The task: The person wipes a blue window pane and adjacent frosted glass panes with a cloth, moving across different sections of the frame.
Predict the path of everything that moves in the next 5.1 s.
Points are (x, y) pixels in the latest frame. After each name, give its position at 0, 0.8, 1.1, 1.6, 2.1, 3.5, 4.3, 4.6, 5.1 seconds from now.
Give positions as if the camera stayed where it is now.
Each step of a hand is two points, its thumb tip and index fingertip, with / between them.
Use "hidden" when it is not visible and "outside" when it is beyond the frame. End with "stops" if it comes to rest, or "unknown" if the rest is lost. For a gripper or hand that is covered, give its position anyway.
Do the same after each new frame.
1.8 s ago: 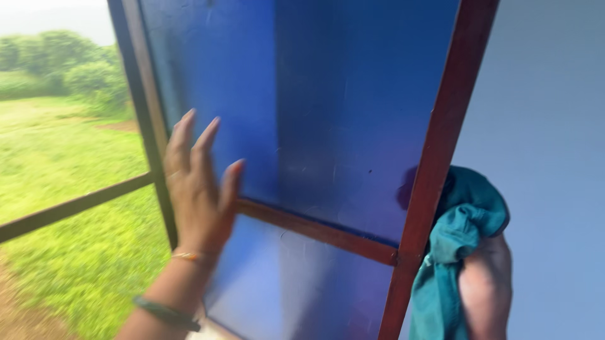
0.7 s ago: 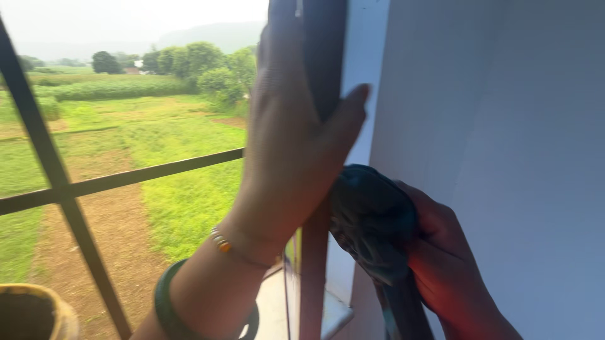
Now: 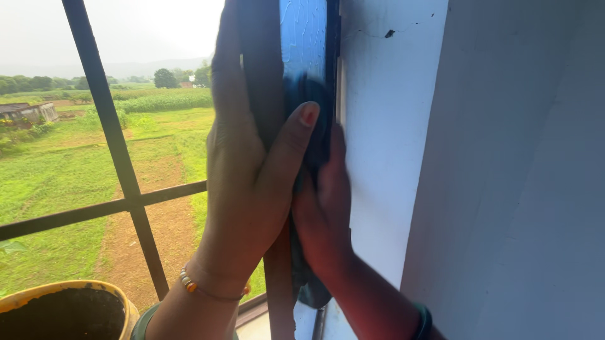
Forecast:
teal cloth: (312, 142) (211, 83) (241, 107) (210, 56) (277, 127) (275, 226) (272, 253) (244, 302) (258, 248)
hinged frosted glass window panel: (288, 142) (231, 131) (213, 128) (224, 131) (223, 151) (225, 162) (222, 189) stops
left hand: (303, 110)/(234, 30) (179, 102)/(102, 32) (176, 103)/(96, 33) (175, 112)/(109, 47) (178, 127)/(183, 67) (215, 201)/(217, 159) (230, 210)/(237, 177) (230, 225)/(234, 191) (218, 225)/(233, 208)
right hand: (303, 167)/(321, 110) (204, 109)/(239, 62) (236, 112)/(263, 77) (198, 60)/(225, 35) (288, 66)/(305, 55) (288, 217)/(302, 198) (271, 254)/(287, 237) (253, 322)/(256, 294) (249, 256)/(274, 233)

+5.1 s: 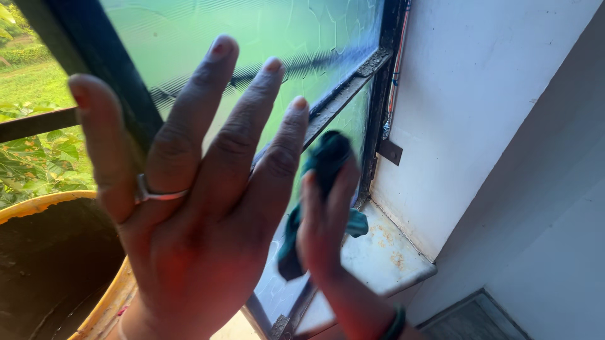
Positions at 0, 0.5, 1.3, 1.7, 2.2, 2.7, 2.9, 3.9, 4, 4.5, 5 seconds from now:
teal cloth: (324, 170) (343, 127) (349, 175) (328, 205) (338, 179) (326, 185) (290, 236) (366, 144) (369, 133) (368, 154) (356, 219)
left hand: (276, 148)/(301, 117) (276, 148)/(294, 122) (264, 152)/(274, 114) (283, 180)/(299, 139) (367, 318)/(344, 236) (378, 305)/(347, 230) (384, 294)/(347, 221) (365, 275)/(360, 232) (357, 270)/(357, 233) (353, 265)/(360, 235) (354, 270)/(361, 237)
right hand: (313, 180)/(345, 151) (357, 109)/(372, 98) (351, 163)/(360, 154) (324, 212)/(340, 187) (325, 227)/(330, 213) (327, 221)/(339, 198) (309, 255)/(319, 222) (368, 130)/(383, 108) (373, 119)/(388, 99) (373, 143)/(379, 128) (350, 222)/(358, 205)

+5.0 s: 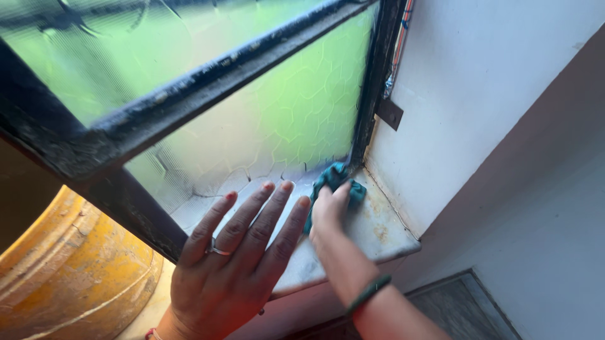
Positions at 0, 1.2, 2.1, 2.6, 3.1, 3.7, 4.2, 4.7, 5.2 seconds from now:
teal cloth: (331, 184) (317, 231) (315, 169) (285, 146) (231, 142) (318, 94) (358, 93) (335, 172) (275, 161)
left hand: (284, 233)/(299, 195) (277, 244)/(293, 205) (279, 243)/(288, 201) (299, 311)/(292, 218) (299, 310)/(284, 224) (301, 284)/(295, 212) (278, 234)/(265, 207) (279, 223)/(274, 196) (274, 222)/(272, 209)
right hand: (323, 186)/(336, 170) (260, 253)/(290, 216) (302, 179)/(330, 151) (280, 165)/(299, 128) (224, 182)/(250, 133) (319, 101)/(343, 58) (367, 79)/(388, 54) (338, 158)/(356, 144) (256, 203)/(277, 167)

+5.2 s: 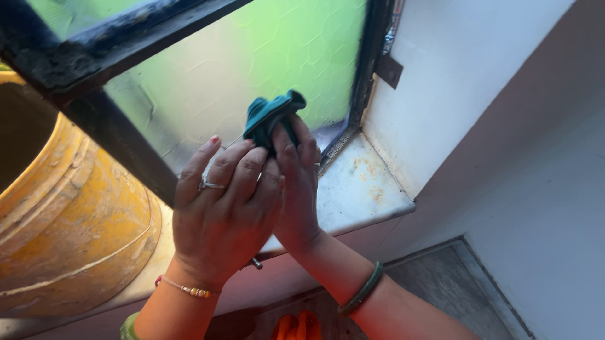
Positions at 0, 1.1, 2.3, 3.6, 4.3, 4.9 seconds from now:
teal cloth: (271, 118) (291, 179) (254, 151) (320, 94) (236, 96) (350, 39)
left hand: (273, 174)/(271, 162) (309, 226)/(289, 147) (306, 240)/(298, 166) (304, 233)/(296, 171) (298, 249)/(298, 176) (303, 246)/(300, 178)
right hand: (254, 162)/(274, 123) (280, 196)/(302, 162) (245, 197)/(252, 167) (313, 98)/(344, 68) (230, 113)/(252, 63) (359, 15)/outside

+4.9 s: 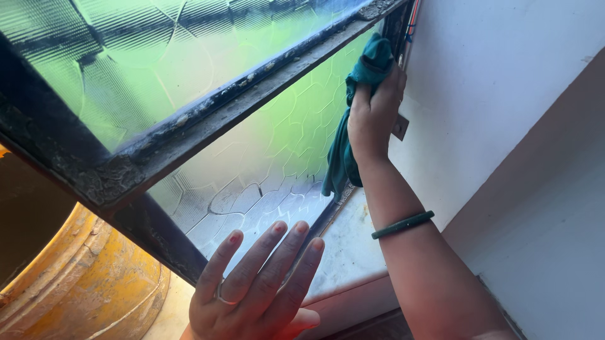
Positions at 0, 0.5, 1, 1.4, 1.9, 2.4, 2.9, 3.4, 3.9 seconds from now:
teal cloth: (357, 94) (339, 179) (320, 194) (258, 201) (355, 91) (302, 116) (235, 221) (331, 148) (256, 166)
left hand: (322, 317)/(316, 242) (320, 312)/(316, 237) (330, 309)/(317, 236) outside/(317, 254) (304, 297)/(305, 263) (306, 311)/(295, 276) outside/(300, 267) (310, 332)/(298, 251) (312, 320)/(294, 236)
right hand: (365, 74)/(381, 55) (349, 153)/(356, 148) (312, 202)/(312, 193) (267, 214)/(277, 182) (361, 69)/(370, 52) (276, 142)/(319, 106) (240, 236)/(256, 205) (319, 157)/(336, 128) (235, 192)/(267, 150)

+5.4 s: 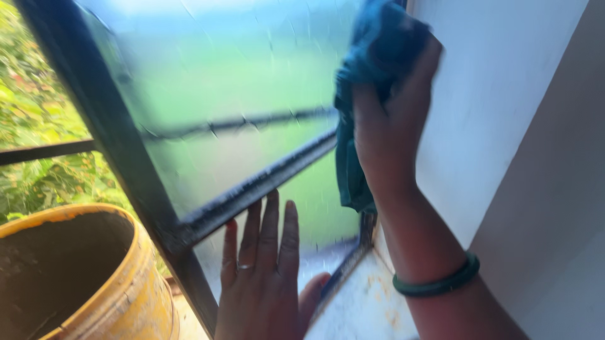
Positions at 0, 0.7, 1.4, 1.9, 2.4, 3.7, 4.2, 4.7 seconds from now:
teal cloth: (373, 71) (231, 22) outside outside outside outside outside (358, 23)
left hand: (326, 276)/(287, 204) (314, 226)/(273, 148) outside outside (312, 4)/outside outside (238, 5)/outside outside
right hand: (359, 72)/(396, 44) (238, 70)/outside outside outside outside outside outside outside

